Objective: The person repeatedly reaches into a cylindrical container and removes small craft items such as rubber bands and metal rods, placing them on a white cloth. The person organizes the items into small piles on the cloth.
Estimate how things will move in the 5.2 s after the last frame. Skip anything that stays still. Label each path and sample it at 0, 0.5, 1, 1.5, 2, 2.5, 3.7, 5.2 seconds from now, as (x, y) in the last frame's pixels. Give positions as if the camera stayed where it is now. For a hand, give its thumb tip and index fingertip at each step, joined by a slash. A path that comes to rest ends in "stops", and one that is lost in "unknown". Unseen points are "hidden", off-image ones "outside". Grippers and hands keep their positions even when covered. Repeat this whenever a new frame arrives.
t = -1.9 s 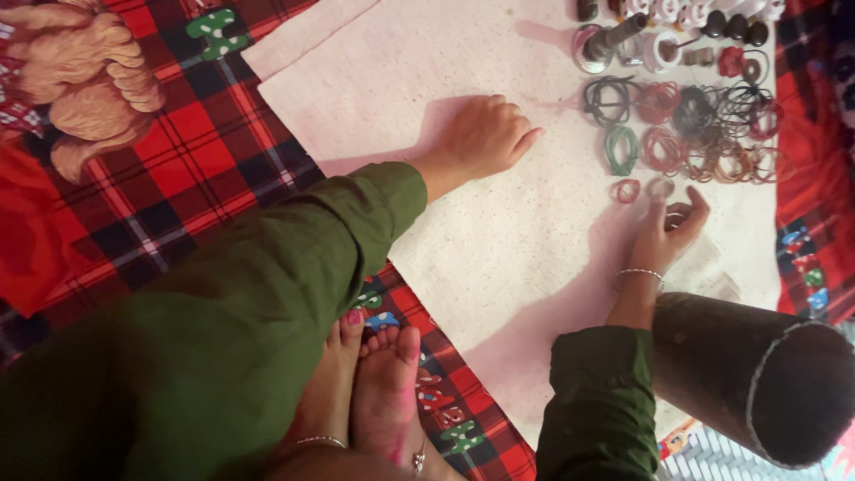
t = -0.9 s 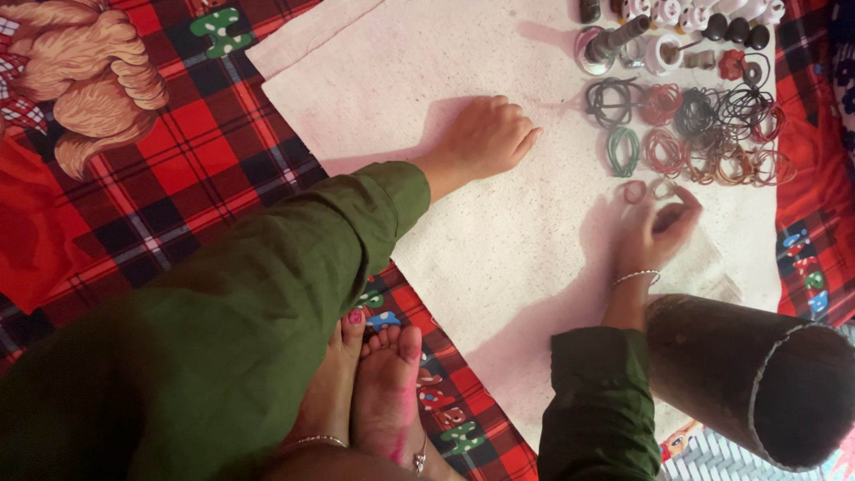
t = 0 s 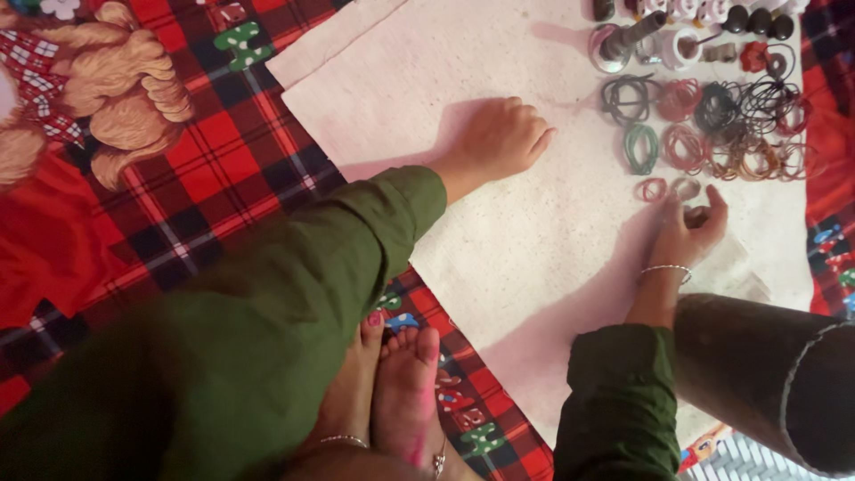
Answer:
dark cylindrical container: (772, 378) (772, 378) (800, 349) (809, 353) (787, 374) (784, 355) (800, 344) (839, 338)
small pale green wire coil: hidden hidden hidden hidden hidden hidden outside (745, 184)
left hand: (552, 130)/(528, 138) (560, 133)/(537, 141) (815, 355)/(804, 262) (769, 320)/(837, 274) (720, 339)/(809, 298) (716, 323)/(793, 277) (775, 322)/(807, 266) (649, 193)/(629, 185)
right hand: (673, 196)/(704, 187) (650, 272)/(661, 258) (790, 429)/(823, 433) (755, 452)/(792, 423) (733, 464)/(767, 431) (751, 316)/(752, 294) (849, 414)/outside (734, 191)/(751, 189)

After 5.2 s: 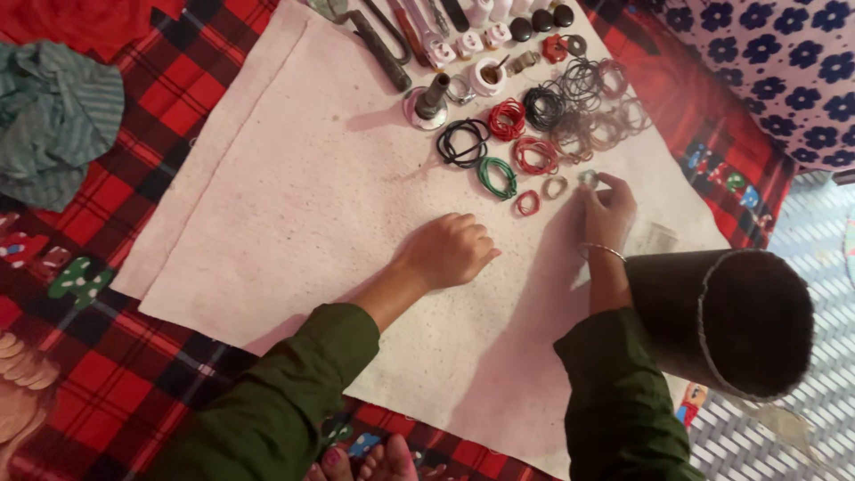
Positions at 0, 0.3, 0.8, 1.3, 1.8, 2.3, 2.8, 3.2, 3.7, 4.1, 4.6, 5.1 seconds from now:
dark cylindrical container: (721, 322) (721, 322) (721, 322) (721, 322) (685, 338) (729, 412) (734, 453) (744, 436) (715, 367) (718, 364) (726, 350) (726, 350)
small pale green wire coil: (588, 179) (577, 181) (570, 176) stops
left hand: (495, 256)/(475, 254) (491, 256)/(472, 255) (492, 258)/(474, 257) (500, 265)/(471, 257) (706, 299)/(637, 229) (638, 354)/(666, 282) (656, 378)/(755, 359) (678, 367)/(768, 347) (697, 322)/(725, 305) (714, 313)/(730, 286) (642, 292)/(637, 273) (518, 264)/(502, 262)
right hand: (584, 186)/(598, 176) (572, 191)/(588, 178) (563, 185)/(584, 171) (536, 266)/(554, 245) (703, 394)/(692, 400) (674, 457)/(666, 447) outside/(648, 458) (685, 369)/(680, 343) (661, 353)/(648, 335) (676, 342)/(664, 327) (720, 344)/(722, 337) (702, 291)/(707, 266)

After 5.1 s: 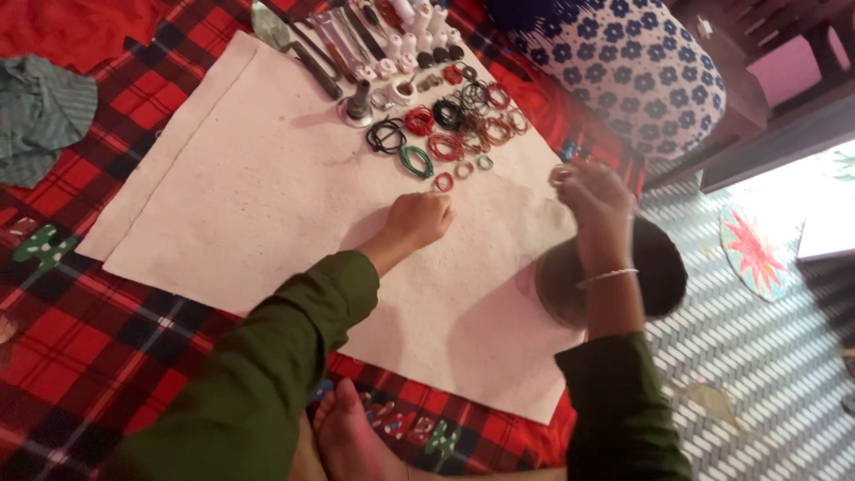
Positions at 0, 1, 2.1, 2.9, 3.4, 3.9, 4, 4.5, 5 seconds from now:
small pale green wire coil: (484, 163) (484, 163) (484, 163) (492, 155) stops
small tan wire coil: (561, 175) (512, 147) (505, 139) (505, 139) (509, 141) (510, 145) (510, 146) (516, 145) (501, 152)
left hand: (454, 213)/(442, 216) (459, 194)/(438, 199) stops
right hand: (570, 184)/(572, 168) (508, 151)/(520, 140) (465, 171)/(476, 153) (494, 163)/(494, 157) (512, 147)/(524, 137) (509, 146)/(519, 139) (508, 146)/(519, 140) (515, 148)/(524, 142) (495, 156)/(507, 144)

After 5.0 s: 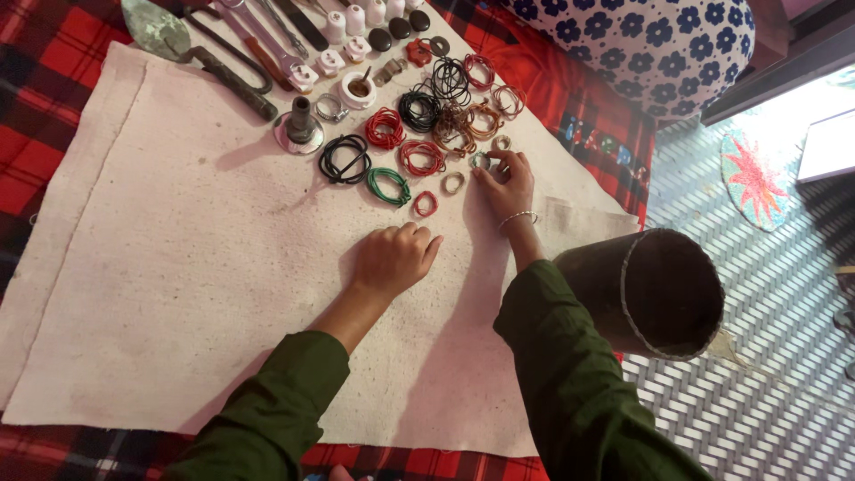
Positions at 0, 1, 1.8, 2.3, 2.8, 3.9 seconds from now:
dark cylindrical container: (643, 293) (643, 293) (614, 312) (618, 372) (615, 376) (594, 329)
small pale green wire coil: (480, 162) (463, 182) stops
left hand: (439, 241)/(417, 248) (434, 241)/(415, 246) (631, 325)/(582, 267) (556, 387)/(562, 321) (548, 409)/(556, 343) (575, 359)/(552, 285)
right hand: (478, 171)/(492, 155) (460, 206)/(470, 178) (669, 332)/(703, 299) (670, 441)/(728, 409) (570, 409)/(567, 399) (565, 322)/(569, 312)

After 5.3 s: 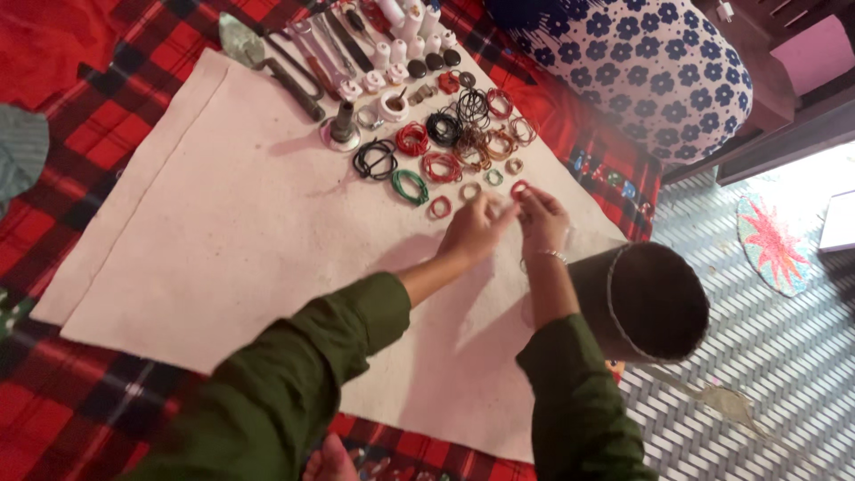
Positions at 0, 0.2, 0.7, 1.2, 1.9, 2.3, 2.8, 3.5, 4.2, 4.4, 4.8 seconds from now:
dark cylindrical container: (639, 302) (639, 302) (639, 302) (639, 302) (639, 302) (639, 302) (639, 302) (639, 302) (639, 302) (627, 270) (641, 297)
small dark red wire coil: (520, 191) (553, 151) (546, 145) stops
left hand: (515, 210)/(500, 212) (501, 259)/(474, 254) (494, 259)/(476, 247) (492, 263)/(476, 250) (400, 244)/(389, 246) (271, 265)/(252, 218) (267, 268)/(251, 227) (272, 256)/(245, 215) (632, 245)/(604, 182) (597, 255)/(569, 213) (581, 290)/(589, 237)
right hand: (528, 193)/(529, 189) (562, 154)/(564, 150) (555, 146)/(560, 148) (555, 143)/(559, 152) (465, 201)/(493, 181) (298, 280)/(281, 238) (296, 285)/(283, 244) (316, 294)/(301, 258) (617, 331)/(643, 315) (620, 329)/(638, 307) (618, 386)/(622, 352)

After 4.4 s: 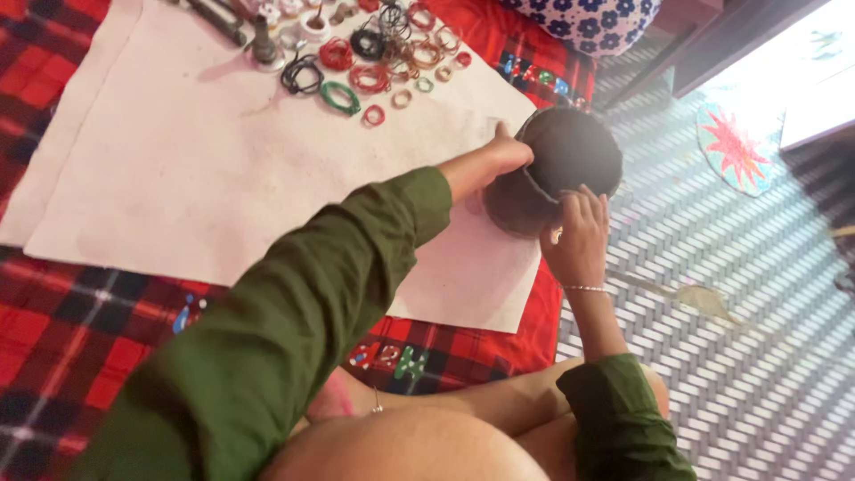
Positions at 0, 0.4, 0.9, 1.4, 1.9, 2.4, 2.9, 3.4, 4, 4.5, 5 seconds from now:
dark cylindrical container: (554, 171) (565, 190) (552, 204) (548, 201) (548, 199) (547, 198) (549, 189) (534, 167) (550, 195) stops
long metal nail: hidden hidden hidden hidden hidden hidden hidden (554, 162) (469, 223) (347, 262) (272, 241)
left hand: (528, 165)/(498, 131) (513, 199)/(513, 147) (494, 220)/(500, 160) (494, 215)/(493, 155) (492, 215)/(492, 153) (491, 212)/(490, 151) (494, 206)/(494, 146) (503, 167)/(487, 130) (476, 219)/(482, 219) (354, 255)/(368, 248) (282, 230)/(296, 224)
right hand: (550, 226)/(561, 200) (553, 277)/(549, 244) (553, 265)/(538, 250) (572, 187)/(565, 182) (539, 193)/(531, 164) (537, 174)/(533, 162) (526, 171)/(527, 159) (577, 165)/(580, 155) (470, 281)/(477, 276) (343, 316)/(345, 213) (273, 291)/(260, 200)

